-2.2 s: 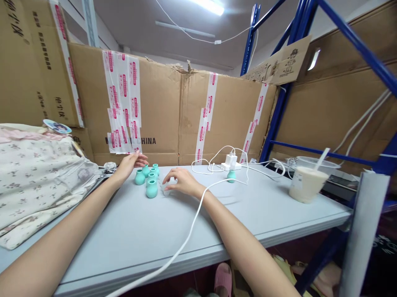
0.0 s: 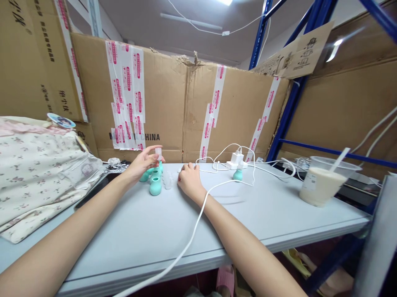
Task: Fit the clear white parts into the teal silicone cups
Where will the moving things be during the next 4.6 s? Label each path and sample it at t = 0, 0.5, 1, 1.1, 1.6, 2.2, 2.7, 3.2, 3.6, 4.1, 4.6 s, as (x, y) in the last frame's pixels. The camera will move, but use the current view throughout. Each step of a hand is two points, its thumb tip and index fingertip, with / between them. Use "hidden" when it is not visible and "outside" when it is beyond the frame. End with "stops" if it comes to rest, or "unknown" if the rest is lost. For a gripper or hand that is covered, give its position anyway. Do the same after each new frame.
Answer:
clear plastic cap: (158, 153) (168, 162) (168, 166) (168, 167) (168, 166) (168, 167) (167, 167) (170, 167) (169, 168) hidden hidden
small white plastic plug: hidden (171, 161) (172, 164) (172, 165) (172, 165) (172, 165) hidden hidden hidden (201, 176) hidden
left hand: (161, 154)/(162, 148) (170, 161)/(174, 156) (172, 162)/(176, 157) (171, 162)/(176, 158) (172, 162)/(176, 160) (172, 161)/(176, 168) (172, 162)/(177, 167) (171, 164)/(176, 169) (172, 165)/(175, 171) (159, 151)/(165, 153) (155, 151)/(161, 154)
right hand: (182, 179)/(181, 180) (174, 159)/(175, 158) (175, 160)/(172, 160) (174, 160)/(173, 161) (171, 164)/(172, 158) (171, 163)/(172, 160) (171, 163)/(173, 160) (171, 166)/(171, 161) (170, 167)/(172, 163) (200, 177)/(200, 172) (188, 184)/(185, 175)

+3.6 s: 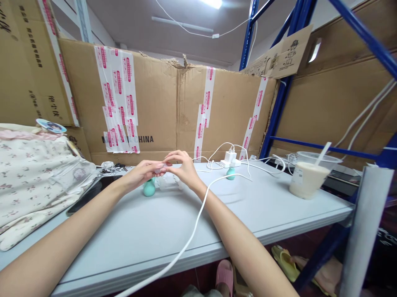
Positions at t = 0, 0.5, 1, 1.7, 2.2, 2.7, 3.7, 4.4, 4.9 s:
clear plastic cap: (162, 168) hidden hidden (165, 168) (149, 156) (154, 163) (159, 166) hidden hidden
small white plastic plug: hidden (180, 187) (181, 186) (168, 166) hidden hidden (164, 167) hidden hidden
left hand: (163, 165)/(167, 171) (151, 153)/(158, 154) (147, 153)/(153, 155) (169, 172)/(170, 166) (156, 159)/(155, 158) (160, 165)/(157, 165) (163, 168)/(160, 165) stops
right hand: (162, 168)/(163, 164) (194, 176)/(194, 171) (181, 184)/(178, 175) (168, 161)/(171, 162) (170, 177)/(169, 176) (169, 177)/(169, 177) (161, 167)/(163, 165) (165, 166)/(162, 161) (165, 168)/(163, 167)

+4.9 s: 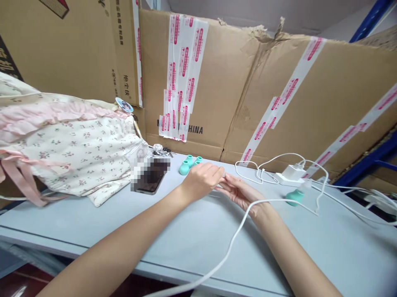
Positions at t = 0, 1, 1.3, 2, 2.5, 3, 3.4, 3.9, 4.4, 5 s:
clear plastic cap: hidden (229, 176) (230, 176) (224, 163) (221, 156) (223, 155) (224, 155) (225, 161) (229, 157) (233, 153)
left hand: (223, 174)/(223, 171) (227, 179)/(232, 171) (225, 178)/(233, 171) (228, 156)/(228, 155) (221, 159)/(222, 154) (225, 159)/(223, 153) (224, 158)/(223, 152) (224, 160)/(228, 152) (227, 161)/(230, 155) (232, 157)/(235, 146)
right hand: (224, 176)/(220, 173) (231, 178)/(229, 181) (235, 177)/(228, 178) (233, 156)/(228, 154) (225, 156)/(225, 154) (229, 154)/(226, 153) (229, 154)/(225, 153) (229, 157)/(224, 155) (232, 158)/(228, 159) (238, 153)/(233, 150)

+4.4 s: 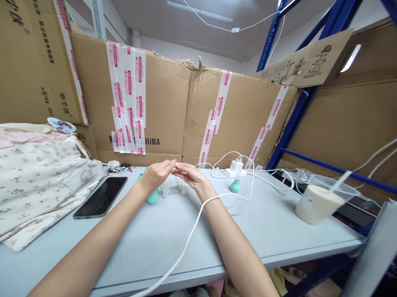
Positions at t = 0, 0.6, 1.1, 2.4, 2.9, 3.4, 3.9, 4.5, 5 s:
left hand: (173, 167)/(175, 162) (176, 163)/(178, 154) (167, 163)/(176, 155) (165, 162)/(173, 155) (166, 166)/(177, 159) (165, 167)/(177, 158) (164, 166)/(174, 155) (165, 167)/(174, 154) (166, 162)/(172, 149)
right hand: (175, 165)/(174, 165) (179, 160)/(177, 157) (176, 161)/(176, 157) (174, 160)/(174, 156) (177, 164)/(174, 163) (177, 164)/(175, 163) (177, 161)/(172, 158) (174, 163)/(171, 160) (176, 158)/(174, 156)

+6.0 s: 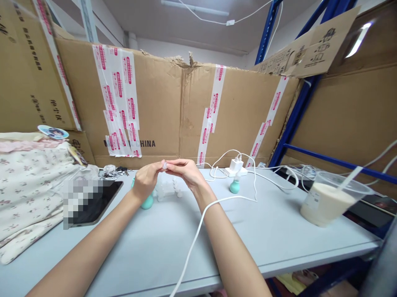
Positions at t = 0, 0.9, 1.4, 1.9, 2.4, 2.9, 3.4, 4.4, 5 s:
clear plastic cap: (164, 165) (163, 165) (184, 173) hidden hidden hidden (208, 198) stops
small white plastic plug: (165, 166) (178, 170) (185, 173) hidden hidden hidden (209, 198) stops
black smartphone: (96, 202) (96, 202) (96, 202) (100, 200) (69, 238) (60, 248) stops
left hand: (160, 167)/(163, 165) (161, 167)/(164, 165) (160, 177)/(152, 152) (111, 203)/(106, 193) (95, 226)/(74, 229) (88, 212)/(71, 199) (103, 164)/(100, 152) (102, 170)/(102, 161) (103, 172)/(103, 161)
right hand: (167, 165)/(166, 162) (164, 166)/(165, 163) (181, 172)/(180, 168) (207, 202)/(211, 198) (208, 201)/(210, 193) (209, 214)/(214, 194) (131, 240)/(122, 220) (76, 243)/(81, 229) (70, 251)/(75, 231)

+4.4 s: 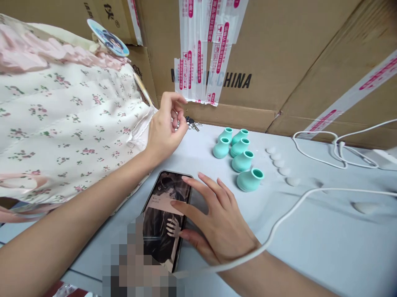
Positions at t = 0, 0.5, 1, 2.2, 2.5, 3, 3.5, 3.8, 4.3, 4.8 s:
clear plastic cap: (363, 207) (363, 207) hidden (391, 178) outside (371, 160) (380, 172) outside outside (384, 172)
small white plastic plug: (369, 208) (369, 208) hidden hidden outside (391, 164) outside outside outside outside
left hand: (185, 120)/(186, 104) (183, 125)/(185, 105) (191, 121)/(187, 104) outside outside/(373, 145) (395, 172)/(362, 150) outside outside outside outside/(396, 169)
right hand: (179, 231)/(174, 205) (173, 239)/(168, 207) (389, 230)/(366, 202) outside/(395, 170) outside outside outside outside outside outside/(383, 157)

